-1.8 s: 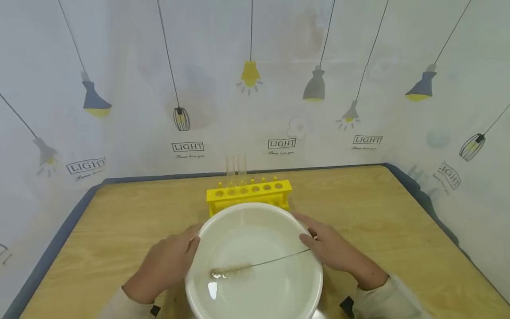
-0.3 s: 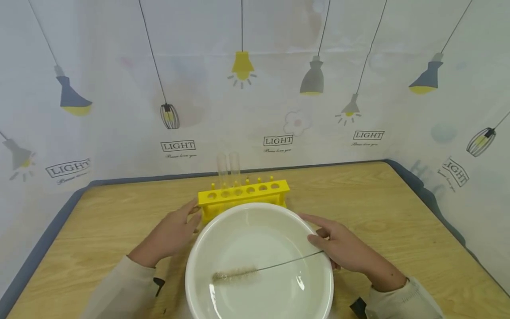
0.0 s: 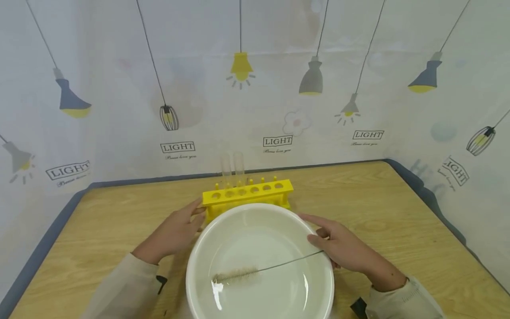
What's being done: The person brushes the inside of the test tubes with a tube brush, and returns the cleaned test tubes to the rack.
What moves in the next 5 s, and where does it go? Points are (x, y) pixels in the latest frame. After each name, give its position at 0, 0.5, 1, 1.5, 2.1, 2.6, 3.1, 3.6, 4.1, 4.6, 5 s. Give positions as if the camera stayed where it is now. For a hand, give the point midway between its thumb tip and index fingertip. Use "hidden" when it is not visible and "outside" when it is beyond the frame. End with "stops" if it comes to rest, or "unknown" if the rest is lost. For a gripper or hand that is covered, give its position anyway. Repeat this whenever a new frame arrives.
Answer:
wire-handled tube brush: (263, 269) (263, 269) (264, 269) (262, 265) (268, 260) (270, 261) (272, 260) (288, 244) (292, 233) (296, 224) (291, 224)
clear glass test tube: (227, 175) (227, 175) (227, 175) (229, 173) (223, 166) (212, 161) (208, 174) (188, 244) (190, 248) (189, 251) (190, 252)
left hand: (209, 202) (215, 186) (234, 173) (236, 177) (231, 166) (224, 160) (216, 175) (220, 233) (221, 233) (222, 241) (223, 243)
right hand: (300, 221) (311, 232) (322, 249) (316, 242) (317, 230) (317, 230) (318, 226) (338, 212) (349, 203) (353, 200) (349, 203)

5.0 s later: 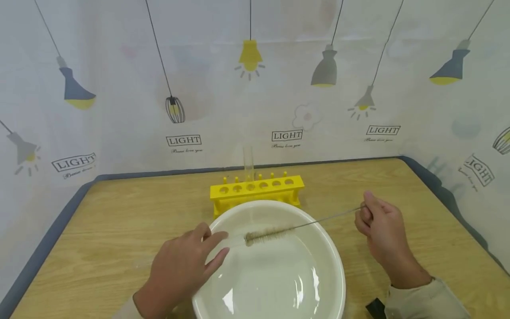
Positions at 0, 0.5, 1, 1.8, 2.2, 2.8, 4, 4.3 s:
wire-handled tube brush: (301, 225) (301, 225) (299, 226) (293, 223) (295, 226) (294, 227) (285, 233) (284, 236)
right hand: (363, 203) (361, 203) (357, 202) (351, 205) (360, 205) (356, 204) (343, 215) (343, 220)

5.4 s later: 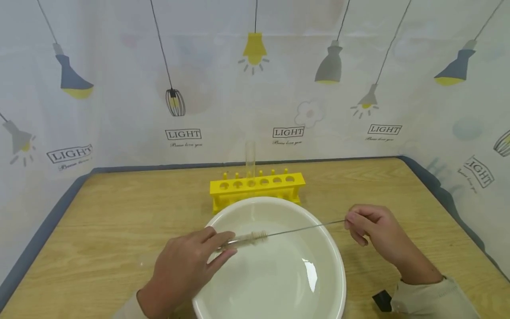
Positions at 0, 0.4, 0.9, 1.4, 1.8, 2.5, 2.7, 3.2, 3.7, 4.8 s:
wire-handled tube brush: (277, 233) (275, 236) (273, 238) (271, 236) (272, 238) (270, 236) (269, 235) (267, 236) (261, 243) (251, 243)
right hand: (343, 219) (340, 221) (335, 221) (334, 218) (337, 221) (335, 218) (333, 218) (332, 221) (328, 229) (318, 233)

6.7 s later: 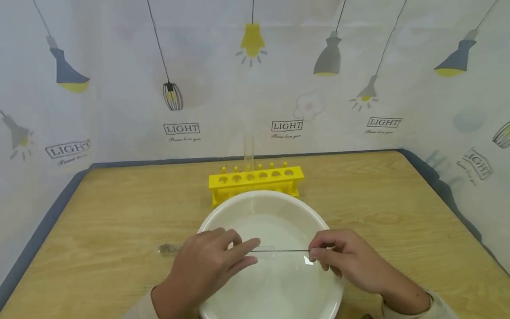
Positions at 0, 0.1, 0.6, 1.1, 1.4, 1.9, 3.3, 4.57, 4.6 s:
wire-handled tube brush: (239, 251) (239, 250) (241, 247) (240, 245) (241, 244) (244, 244) (248, 240) (262, 234) (262, 234)
clear glass test tube: (215, 250) (216, 249) (216, 248) (215, 248) (212, 247) (209, 247) (210, 246) (199, 243) (199, 243)
left hand: (259, 246) (259, 245) (257, 243) (254, 243) (252, 241) (246, 239) (249, 240) (236, 237) (236, 237)
right hand: (308, 251) (310, 249) (312, 247) (309, 237) (310, 234) (317, 230) (321, 232) (333, 222) (333, 222)

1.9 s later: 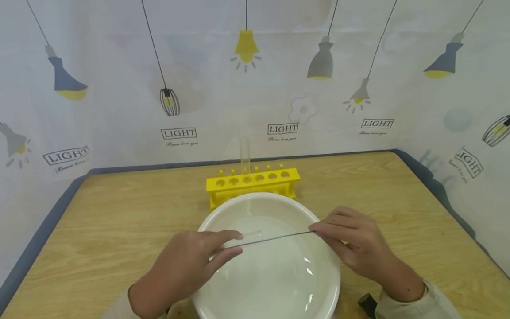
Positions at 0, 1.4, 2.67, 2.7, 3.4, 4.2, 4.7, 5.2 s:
wire-handled tube brush: (241, 245) (245, 242) (259, 235) (259, 235) (255, 235) (264, 237) (264, 238) (262, 231)
clear glass test tube: (206, 249) (207, 247) (197, 245) (197, 245) (192, 242) (194, 247) (193, 249) (190, 245)
left hand: (243, 240) (246, 241) (233, 238) (233, 239) (230, 236) (233, 242) (232, 243) (227, 236)
right hand: (313, 229) (317, 231) (328, 222) (328, 221) (326, 227) (341, 226) (340, 230) (334, 224)

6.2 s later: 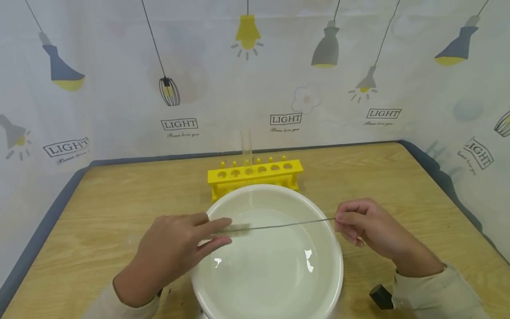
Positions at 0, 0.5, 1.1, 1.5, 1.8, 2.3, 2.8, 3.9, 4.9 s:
wire-handled tube brush: (263, 228) (262, 229) (260, 232) (258, 234) (258, 235) (255, 236) (243, 247) (234, 244) (239, 246)
clear glass test tube: (188, 234) (188, 230) (190, 232) (190, 233) (190, 233) (190, 235) (203, 245) (207, 244) (200, 249)
left hand: (233, 230) (235, 226) (238, 228) (237, 229) (238, 230) (239, 231) (250, 241) (248, 240) (242, 245)
right hand: (335, 220) (332, 223) (330, 225) (328, 225) (328, 226) (326, 226) (315, 238) (305, 238) (310, 236)

